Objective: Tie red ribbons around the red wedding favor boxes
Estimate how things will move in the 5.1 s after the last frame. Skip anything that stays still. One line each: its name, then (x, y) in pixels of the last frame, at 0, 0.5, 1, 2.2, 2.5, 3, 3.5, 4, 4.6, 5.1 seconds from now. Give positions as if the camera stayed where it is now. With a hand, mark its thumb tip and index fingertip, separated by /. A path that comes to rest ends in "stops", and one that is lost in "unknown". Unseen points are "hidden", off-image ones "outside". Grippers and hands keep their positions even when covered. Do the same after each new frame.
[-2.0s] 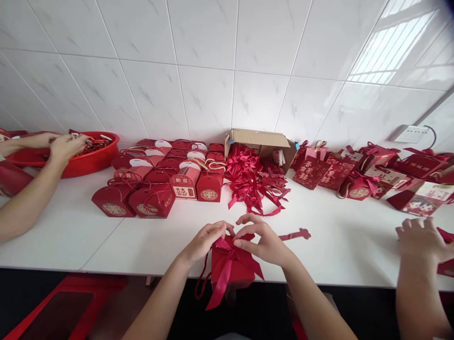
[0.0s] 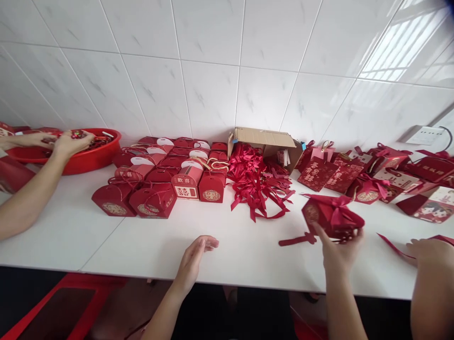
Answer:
red favor box with ribbon bow: (332, 217) (338, 210) stops
red favor box with cord handles: (153, 200) (153, 200) (153, 200) (153, 200) (153, 200) (153, 200) (153, 200) (156, 200) (232, 241) (234, 240)
long red satin ribbon: hidden hidden (240, 268) (206, 273) (223, 278) (252, 259) (272, 263) (284, 274) (260, 267) (269, 269)
left hand: (204, 238)/(215, 243) (211, 242)/(219, 251) (238, 277)/(246, 276) (167, 245)/(163, 263) (223, 281)/(210, 306) (198, 283)/(179, 303) (154, 238)/(157, 229) (164, 205)/(145, 193) (218, 255)/(217, 232) (215, 237)/(220, 227)
right hand: (314, 222)/(352, 218) (280, 217)/(274, 207) (235, 281)/(241, 284) (280, 293)/(284, 318) (233, 274)/(207, 275) (293, 234)/(291, 233) (317, 236)/(311, 232) (315, 241)/(310, 255) (256, 255)/(245, 253) (269, 233)/(262, 241)

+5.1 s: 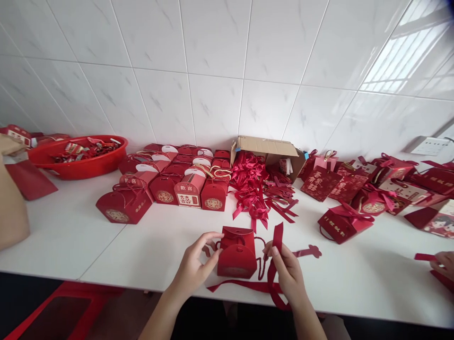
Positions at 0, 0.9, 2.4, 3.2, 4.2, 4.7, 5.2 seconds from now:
long red satin ribbon: (273, 286) (287, 287) (254, 286) (254, 258) (245, 266) (211, 242) (246, 251)
left hand: (218, 248)/(223, 238) (230, 255)/(228, 260) (229, 232)/(234, 237) (208, 243)/(206, 239) (213, 230)/(211, 244) (165, 244)/(162, 247) (220, 238)/(211, 253)
right hand: (273, 247)/(266, 255) (298, 247)/(292, 270) (253, 248)/(252, 259) (280, 230)/(275, 238) (225, 241)/(226, 252) (262, 236)/(258, 232) (255, 256)/(258, 261)

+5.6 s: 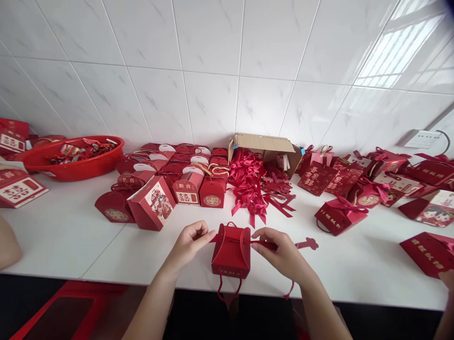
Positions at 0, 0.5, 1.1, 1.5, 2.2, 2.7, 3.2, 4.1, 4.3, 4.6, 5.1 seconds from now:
left hand: (214, 231)/(199, 240) (213, 230)/(197, 240) (213, 231)/(196, 241) (216, 237)/(204, 249) (209, 271)/(212, 278) (195, 246)/(196, 245) (184, 244)/(190, 254) (174, 216)/(176, 219) (191, 203)/(193, 205) (210, 196)/(213, 191) (216, 190)/(224, 187)
right hand: (254, 244)/(253, 243) (252, 239)/(257, 246) (251, 234)/(258, 242) (255, 239)/(259, 248) (265, 256)/(256, 260) (260, 251)/(257, 241) (268, 245)/(268, 249) (300, 214)/(297, 217) (301, 197)/(295, 203) (288, 186)/(283, 195) (276, 180)/(277, 201)

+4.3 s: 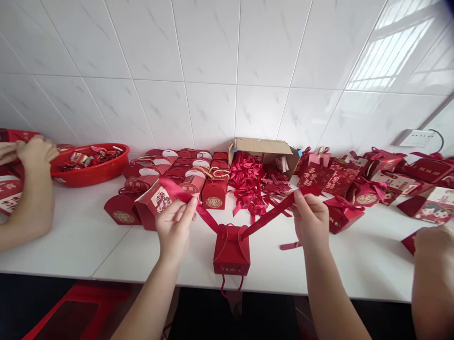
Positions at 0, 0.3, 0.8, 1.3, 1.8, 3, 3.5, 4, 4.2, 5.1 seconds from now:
long red satin ribbon: (243, 234) (243, 235) (244, 235) (244, 235) (244, 234) (248, 229) (244, 196) (238, 206) (235, 207) (239, 223)
left hand: (195, 201)/(196, 204) (212, 195)/(214, 190) (217, 188)/(224, 186) (216, 183)/(222, 179) (211, 180)/(219, 186) (220, 181)/(227, 178) (246, 199)/(229, 162) (234, 200)/(234, 179) (230, 191)/(234, 179) (196, 222)/(192, 198)
right hand: (294, 193)/(290, 200) (281, 183)/(278, 192) (269, 178)/(271, 196) (264, 176)/(268, 195) (263, 179)/(267, 196) (269, 176)/(268, 187) (251, 191)/(244, 189) (252, 204)/(240, 208) (254, 205)/(239, 207) (282, 225)/(275, 223)

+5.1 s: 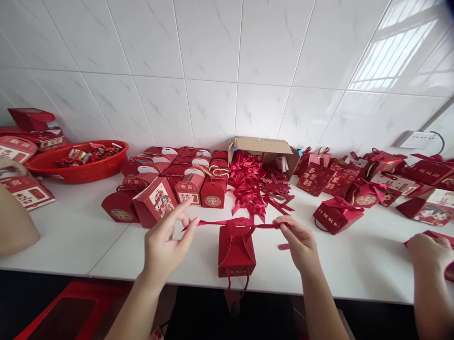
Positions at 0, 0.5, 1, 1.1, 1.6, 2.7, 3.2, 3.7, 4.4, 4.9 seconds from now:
long red satin ribbon: (238, 223) (237, 244) (237, 243) (238, 243) (238, 244) (238, 243) (238, 243) (238, 243) (236, 244) (238, 247)
left hand: (194, 221)/(190, 197) (172, 246)/(172, 233) (220, 243)/(216, 236) (226, 243)/(223, 234) (228, 245)/(222, 248) (215, 273)/(220, 280) (207, 253)/(207, 243) (220, 252)/(217, 235) (188, 227)/(191, 227) (227, 205)/(231, 201)
right hand: (281, 225)/(274, 223) (303, 247)/(299, 248) (265, 239)/(260, 228) (252, 243)/(247, 229) (253, 239)/(256, 242) (280, 279)/(276, 290) (262, 267)/(257, 271) (261, 259)/(253, 248) (291, 236)/(285, 237) (261, 202)/(251, 215)

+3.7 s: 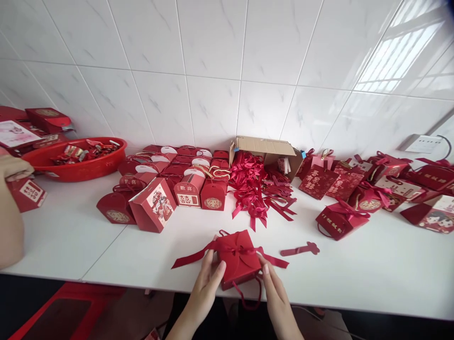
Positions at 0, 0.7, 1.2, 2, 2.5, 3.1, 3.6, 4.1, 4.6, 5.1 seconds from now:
red favor box with cord handles: (238, 258) (237, 262) (237, 262) (237, 262) (237, 262) (239, 259) (239, 261) (238, 261) (246, 264) (242, 263)
long red satin ribbon: (238, 250) (238, 252) (242, 261) (245, 249) (238, 253) (239, 252) (241, 253) (241, 253) (251, 245) (245, 243)
left hand: (221, 259)/(217, 240) (186, 233)/(190, 232) (230, 214)/(235, 208) (251, 215)/(253, 209) (180, 241)/(177, 241) (232, 250)/(221, 234) (233, 254)/(215, 258) (231, 257)/(216, 254) (251, 249)/(244, 248) (237, 240)/(235, 238)
right hand: (263, 267)/(254, 254) (295, 243)/(288, 243) (268, 211)/(255, 223) (258, 209)/(257, 228) (300, 222)/(292, 221) (251, 260)/(263, 269) (255, 247)/(261, 254) (259, 244)/(274, 257) (268, 239)/(265, 251) (247, 250)/(240, 238)

